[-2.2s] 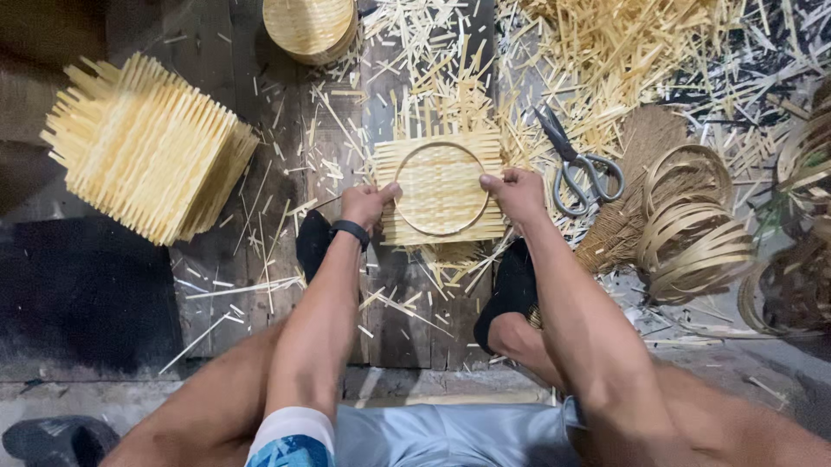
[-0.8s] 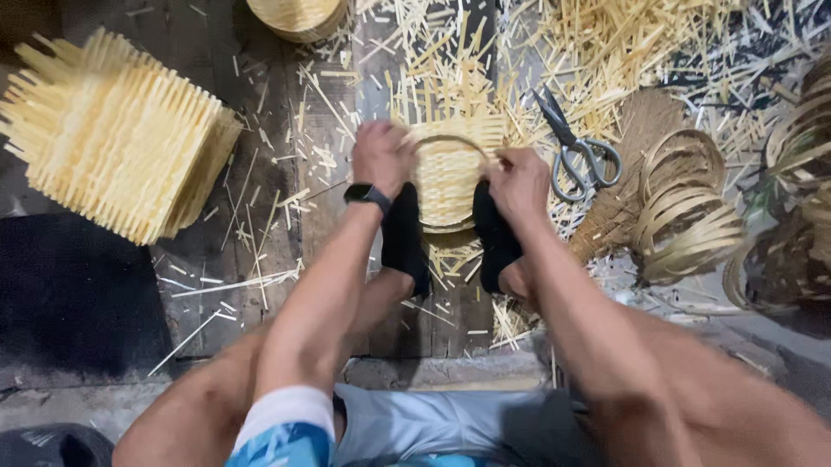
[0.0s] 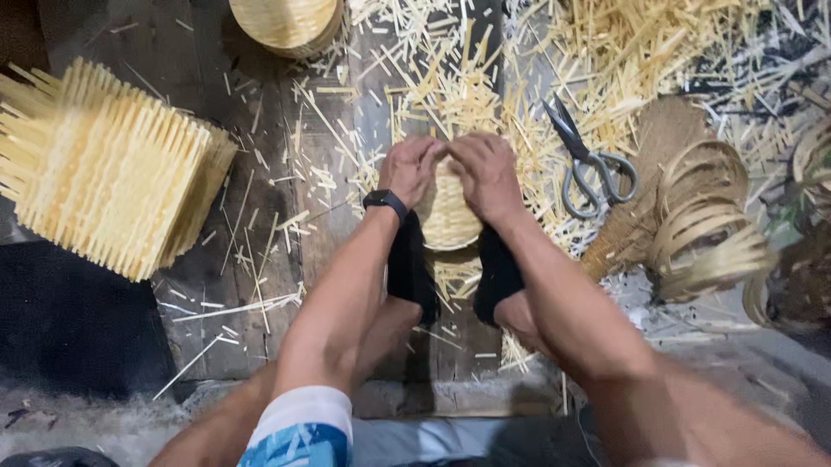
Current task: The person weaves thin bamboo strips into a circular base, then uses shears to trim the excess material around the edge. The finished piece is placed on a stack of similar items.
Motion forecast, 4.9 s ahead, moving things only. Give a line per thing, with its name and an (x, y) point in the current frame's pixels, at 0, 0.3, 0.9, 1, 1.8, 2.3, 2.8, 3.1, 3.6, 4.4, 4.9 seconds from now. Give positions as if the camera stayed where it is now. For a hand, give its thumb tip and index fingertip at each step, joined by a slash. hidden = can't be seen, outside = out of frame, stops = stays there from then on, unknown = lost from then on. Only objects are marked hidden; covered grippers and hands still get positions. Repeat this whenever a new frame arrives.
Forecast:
woven bamboo mat: (448, 201) (452, 209) (445, 200) (443, 204) (441, 204) (447, 191) (436, 223) (431, 216) (457, 204) (461, 199) (452, 190)
round wooden mold with block handle: hidden hidden hidden hidden hidden hidden (434, 219) (429, 213) (456, 200) (462, 194) (451, 184)
large metal shears: (584, 158) (584, 158) (584, 158) (584, 158) (584, 158) (584, 158) (584, 158) (584, 158) (584, 158) (579, 190) (545, 216)
left hand: (437, 146)/(438, 145) (444, 150)/(438, 151) (435, 143)/(426, 151) (439, 144)/(421, 144) (400, 170)/(399, 190) (445, 175)/(442, 145) (393, 261)/(409, 253) (363, 226)/(372, 211) (436, 202)/(418, 178) (470, 229)/(460, 175) (475, 206)/(430, 165)
right hand: (455, 171)/(457, 161) (462, 149)/(464, 152) (459, 135)/(465, 167) (453, 141)/(462, 157) (405, 155)/(433, 167) (645, 157)/(663, 149) (465, 244)/(475, 189) (422, 262)/(394, 218) (452, 217)/(464, 168) (544, 215)/(545, 217) (527, 233)/(549, 224)

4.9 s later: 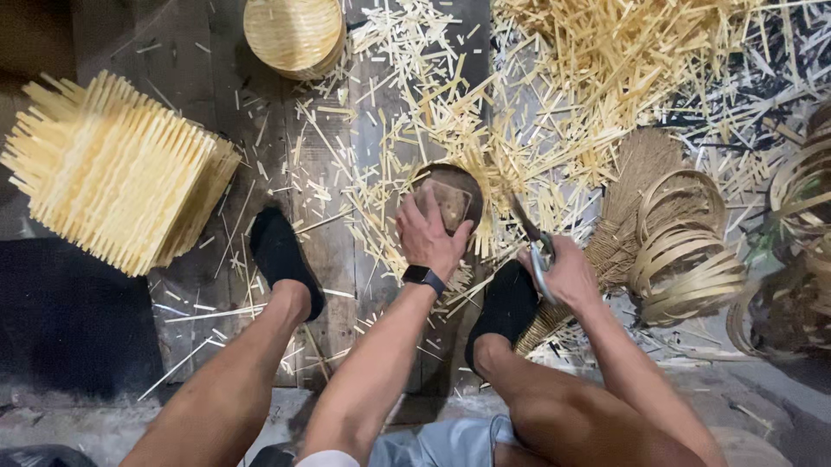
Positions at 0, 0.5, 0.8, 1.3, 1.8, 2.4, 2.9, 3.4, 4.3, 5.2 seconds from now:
woven bamboo mat: (447, 208) (455, 209) (459, 212) (451, 215) (454, 218) (447, 214) (451, 216) (455, 214) (450, 221) (458, 234)
round wooden mold with block handle: (445, 202) (457, 206) (460, 208) (451, 209) (456, 214) (447, 210) (451, 215) (455, 213) (451, 219) (458, 238)
large metal shears: (536, 239) (532, 215) (539, 211) (525, 204) (515, 201) (536, 203) (525, 207) (512, 199) (522, 206) (574, 182)
left hand: (468, 225)/(426, 183) (474, 232)/(439, 185) (468, 241)/(450, 186) (473, 226)/(435, 181) (468, 237)/(451, 186) (475, 229)/(433, 184) (470, 237)/(427, 185) (460, 254)/(458, 182) (445, 252)/(457, 185) (459, 198)/(458, 192)
right hand: (518, 254)/(542, 248) (527, 230)/(559, 223) (536, 217)/(557, 214) (531, 221)/(558, 212) (529, 216)/(559, 207) (543, 221)/(567, 219) (531, 211)/(550, 210) (530, 219)/(558, 209) (539, 214)/(556, 214) (500, 223)/(506, 212)

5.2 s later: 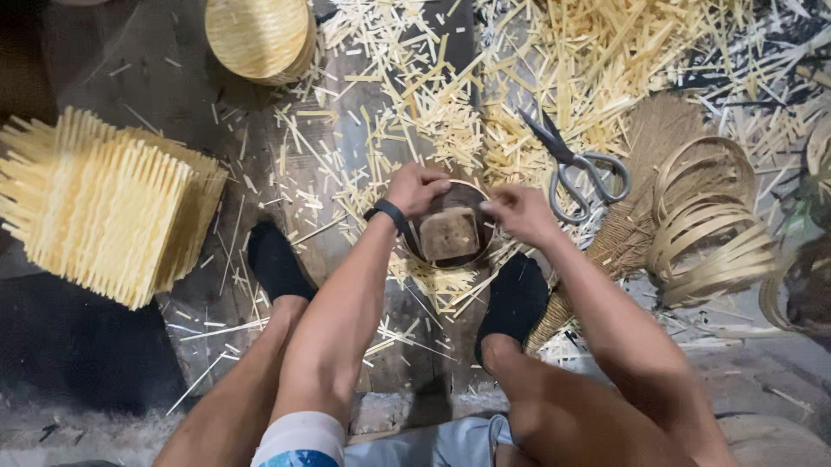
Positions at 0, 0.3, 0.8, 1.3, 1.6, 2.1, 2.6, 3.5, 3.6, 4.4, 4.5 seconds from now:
woven bamboo mat: (449, 223) (457, 222) (450, 220) (456, 202) (455, 199) (456, 200) (449, 189) (370, 110) (278, 34) (245, 17) (245, 17)
thin bamboo hoop: (449, 223) (457, 222) (450, 220) (456, 202) (455, 199) (456, 203) (449, 194) (370, 110) (278, 34) (245, 17) (245, 17)
round wooden mold with block handle: (449, 227) (456, 224) (449, 221) (455, 197) (456, 197) (465, 214) (456, 209) (540, 225) (546, 235) (488, 226) (463, 218)
left hand: (447, 185)/(446, 179) (455, 180)/(452, 177) (411, 217)/(407, 212) (427, 230)/(432, 228) (440, 233)/(443, 236) (445, 211)/(434, 186) (422, 174)/(426, 177) (364, 171)/(371, 156) (288, 109)/(299, 89) (389, 170)/(367, 144) (420, 197)/(422, 198)
right hand: (491, 209)/(498, 195) (485, 202)/(492, 203) (491, 224)/(492, 225) (489, 229)/(489, 233) (481, 226)/(486, 235) (461, 219)/(487, 204) (457, 224)/(480, 202) (559, 239)/(554, 213) (565, 242)/(565, 222) (509, 235)/(495, 201) (490, 219)/(468, 195)

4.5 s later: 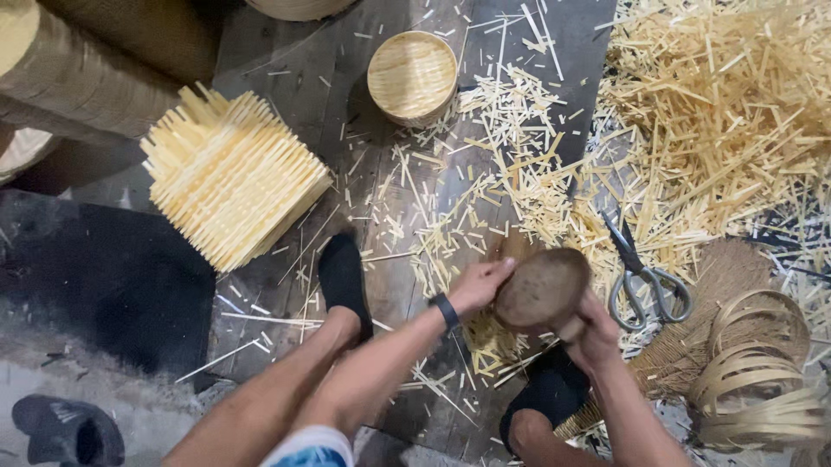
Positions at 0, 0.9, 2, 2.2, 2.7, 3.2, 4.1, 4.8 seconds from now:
woven bamboo mat: (412, 75) (419, 102) (419, 99) (417, 100) (417, 101) (417, 98) (424, 80) (424, 80)
thin bamboo hoop: (412, 75) (420, 102) (419, 100) (418, 100) (417, 102) (418, 99) (425, 88) hidden
round wooden mold with block handle: (541, 291) (511, 281) (511, 281) (511, 281) (511, 281) (511, 281) (511, 281) hidden
woven bamboo mat: hidden hidden hidden hidden hidden hidden (245, 151) (501, 275)
left hand: (507, 260)/(504, 261) (387, 111)/(371, 105) (376, 106)/(376, 107) (378, 115)/(377, 117) (377, 117)/(378, 118) (381, 120)/(377, 120) (258, 178)/(261, 180) (473, 297)/(465, 276)
right hand: (582, 301)/(560, 273) (467, 96)/(480, 89) (461, 96)/(461, 91) (463, 100)/(460, 93) (463, 97)/(457, 89) (460, 87)/(454, 87) (631, 364)/(629, 345) (534, 281)/(538, 276)

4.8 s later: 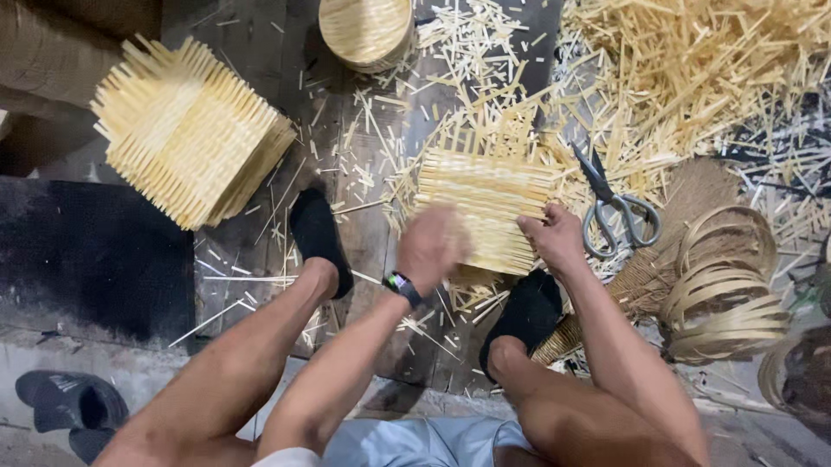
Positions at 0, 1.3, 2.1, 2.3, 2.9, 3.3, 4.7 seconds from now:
woven bamboo mat: (483, 210) (500, 200) stops
thin bamboo hoop: hidden outside (638, 180) (643, 190) (595, 282) (569, 160) (493, 192)
bundle of coiled bamboo strips: (725, 293) (827, 335) (753, 294) stops
left hand: (458, 239)/(449, 218) (438, 168)/(390, 140) (586, 180)/(602, 177) (590, 182)/(595, 188) (577, 124)/(572, 201) (473, 96)/(487, 134) (448, 180)/(443, 172)
right hand: (518, 221)/(523, 217) (820, 222)/(805, 225) (770, 228)/(823, 215) (635, 228)/(667, 213) (598, 206)/(599, 191) (718, 118)/(641, 151) (539, 188)/(548, 183)

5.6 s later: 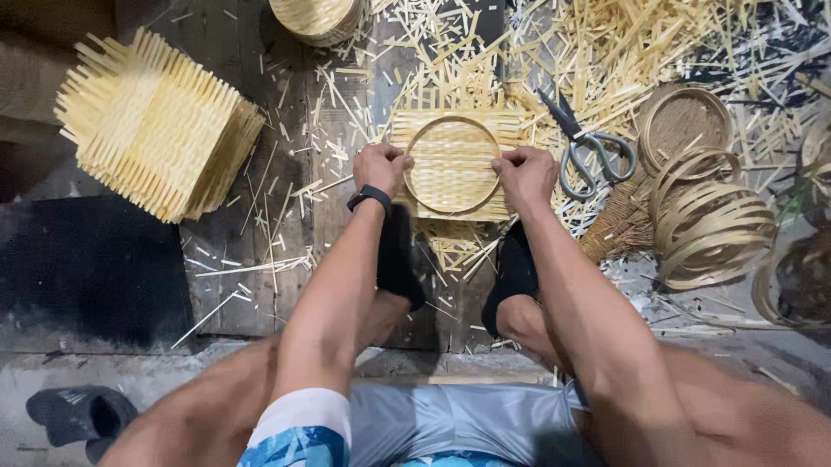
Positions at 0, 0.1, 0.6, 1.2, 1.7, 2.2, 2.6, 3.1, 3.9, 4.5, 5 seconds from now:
woven bamboo mat: (456, 163) (456, 163) (456, 163) (456, 163) (457, 152) (464, 153) (471, 153) (457, 164) (461, 157) (452, 168) (461, 173)
left hand: (408, 159)/(401, 154) (406, 157)/(400, 153) (408, 157)/(408, 154) (406, 161)/(402, 159) (440, 119)/(440, 111) (448, 122)/(449, 119) (451, 122)/(451, 121) (449, 121)/(448, 123) (423, 139)/(412, 136) (427, 149)/(418, 126) (413, 205)/(418, 199)
right hand: (496, 161)/(504, 157) (497, 161)/(505, 157) (499, 161)/(506, 161) (497, 165)/(501, 161) (429, 204)/(438, 159) (431, 211)/(438, 178) (431, 206)/(438, 178) (464, 139)/(464, 116) (432, 116)/(448, 122) (564, 80)/(581, 71) (473, 199)/(476, 149)

